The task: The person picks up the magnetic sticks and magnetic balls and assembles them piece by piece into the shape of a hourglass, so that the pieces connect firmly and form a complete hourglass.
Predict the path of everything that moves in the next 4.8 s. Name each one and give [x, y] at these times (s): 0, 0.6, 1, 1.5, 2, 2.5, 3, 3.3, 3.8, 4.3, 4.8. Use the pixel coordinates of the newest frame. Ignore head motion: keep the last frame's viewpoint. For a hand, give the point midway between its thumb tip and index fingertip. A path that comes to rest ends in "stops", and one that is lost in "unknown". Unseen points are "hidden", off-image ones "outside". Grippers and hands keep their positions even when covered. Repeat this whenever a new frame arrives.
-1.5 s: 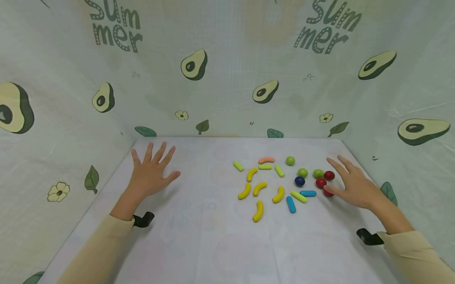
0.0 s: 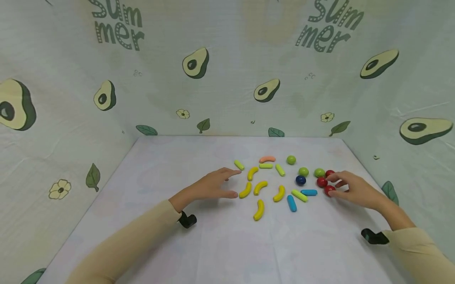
yellow curved magnetic stick: [247, 192] [247, 192] [246, 190] [244, 188] [242, 185] [239, 183] [230, 181] [224, 180] stops
red magnetic ball: [329, 190] [329, 190] [329, 190] [329, 190] [329, 190] [329, 190] [329, 190] [330, 190] [304, 179] [265, 176] [245, 179]
left hand: [241, 185] [251, 192] [249, 191] [247, 188] [244, 185] [242, 186] [232, 184] [225, 183] stops
right hand: [332, 189] [330, 193] [333, 194] [332, 194] [332, 194] [331, 194] [332, 194] [332, 193] [306, 181] [266, 178] [244, 181]

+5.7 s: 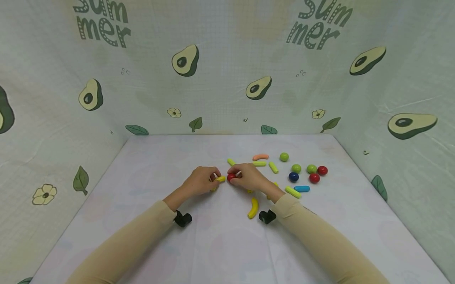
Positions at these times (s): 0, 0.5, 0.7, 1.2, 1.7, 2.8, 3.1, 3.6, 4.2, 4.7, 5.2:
yellow curved magnetic stick: [219, 181] [220, 181] [220, 181] [220, 184] [219, 187] [219, 187] [219, 187] [219, 188] [219, 189] [218, 190] [217, 194]
yellow curved magnetic stick: [245, 171] [245, 171] [245, 171] [245, 171] [245, 171] [245, 171] [245, 172] [246, 173] [241, 172] [237, 173] [235, 174]
right hand: [230, 179] [231, 178] [231, 178] [230, 178] [239, 176] [248, 173] [248, 174] [248, 174] [242, 173] [239, 174] [238, 175]

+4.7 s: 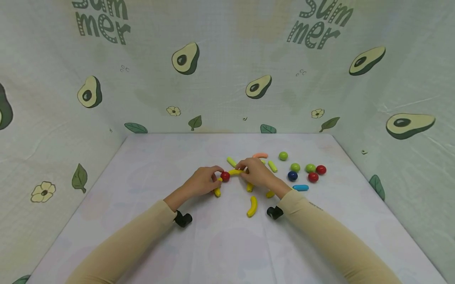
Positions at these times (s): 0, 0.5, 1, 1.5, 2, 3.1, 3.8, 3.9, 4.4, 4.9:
yellow curved magnetic stick: [218, 189] [217, 192] [215, 197] [218, 202] stops
red magnetic ball: [225, 177] [223, 179] [219, 181] [221, 187] stops
yellow curved magnetic stick: [237, 172] [234, 172] [231, 175] [230, 177] [230, 177] [228, 177] stops
dark blue magnetic ball: [292, 176] [292, 176] [292, 176] [292, 176] [292, 176] [293, 176] [287, 172] [284, 171] [267, 167] [246, 172]
right hand: [239, 173] [237, 174] [236, 176] [235, 178] [254, 173] [294, 179] [288, 175] [284, 173] [267, 170] [246, 174]

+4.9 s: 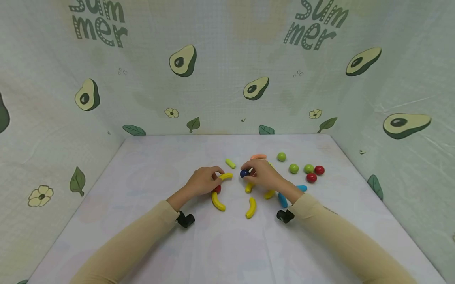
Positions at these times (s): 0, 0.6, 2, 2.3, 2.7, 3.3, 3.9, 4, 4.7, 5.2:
yellow curved magnetic stick: [216, 203] [216, 203] [224, 209] stops
dark blue magnetic ball: [245, 174] [237, 176] [230, 176] stops
right hand: [244, 175] [235, 178] [231, 178] [231, 178] [240, 170] [259, 155] [260, 158] stops

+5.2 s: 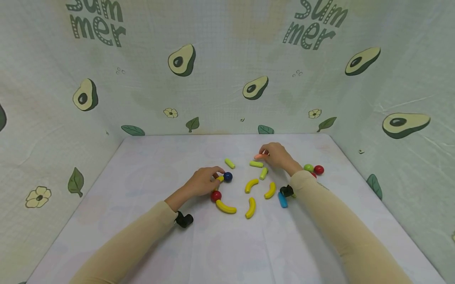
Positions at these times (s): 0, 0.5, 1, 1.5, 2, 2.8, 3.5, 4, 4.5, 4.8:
red magnetic ball: [216, 196] [216, 196] [215, 196] [215, 197] [215, 198] [212, 205] stops
yellow curved magnetic stick: [220, 181] [219, 180] [218, 180] [217, 180] [213, 184] [207, 195] stops
dark blue magnetic ball: [227, 177] [226, 176] [226, 176] [225, 176] [223, 177] [215, 178] [214, 183] stops
pink curved magnetic stick: [260, 156] [254, 156] [241, 171] [237, 173] [235, 173] [227, 176] stops
right hand: [263, 157] [256, 158] [242, 173] [238, 176] [237, 176] [231, 178] [235, 176] [271, 159] [280, 157] [282, 158]

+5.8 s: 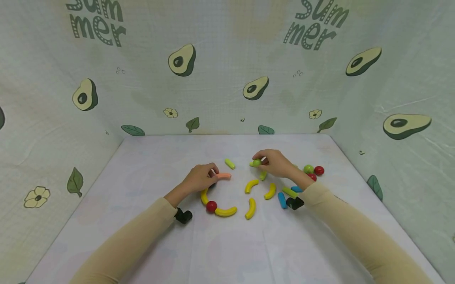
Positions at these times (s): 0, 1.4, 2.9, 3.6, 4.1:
yellow curved magnetic stick: [226, 213] [233, 209] [234, 205] [236, 203] [236, 200]
red magnetic ball: [211, 207] [218, 208] [220, 206] stops
pink curved magnetic stick: [223, 175] [218, 175] [214, 174] stops
green magnetic ball: [257, 163] [228, 175] [224, 173] stops
right hand: [257, 165] [228, 176] [239, 201] [240, 202] [240, 197]

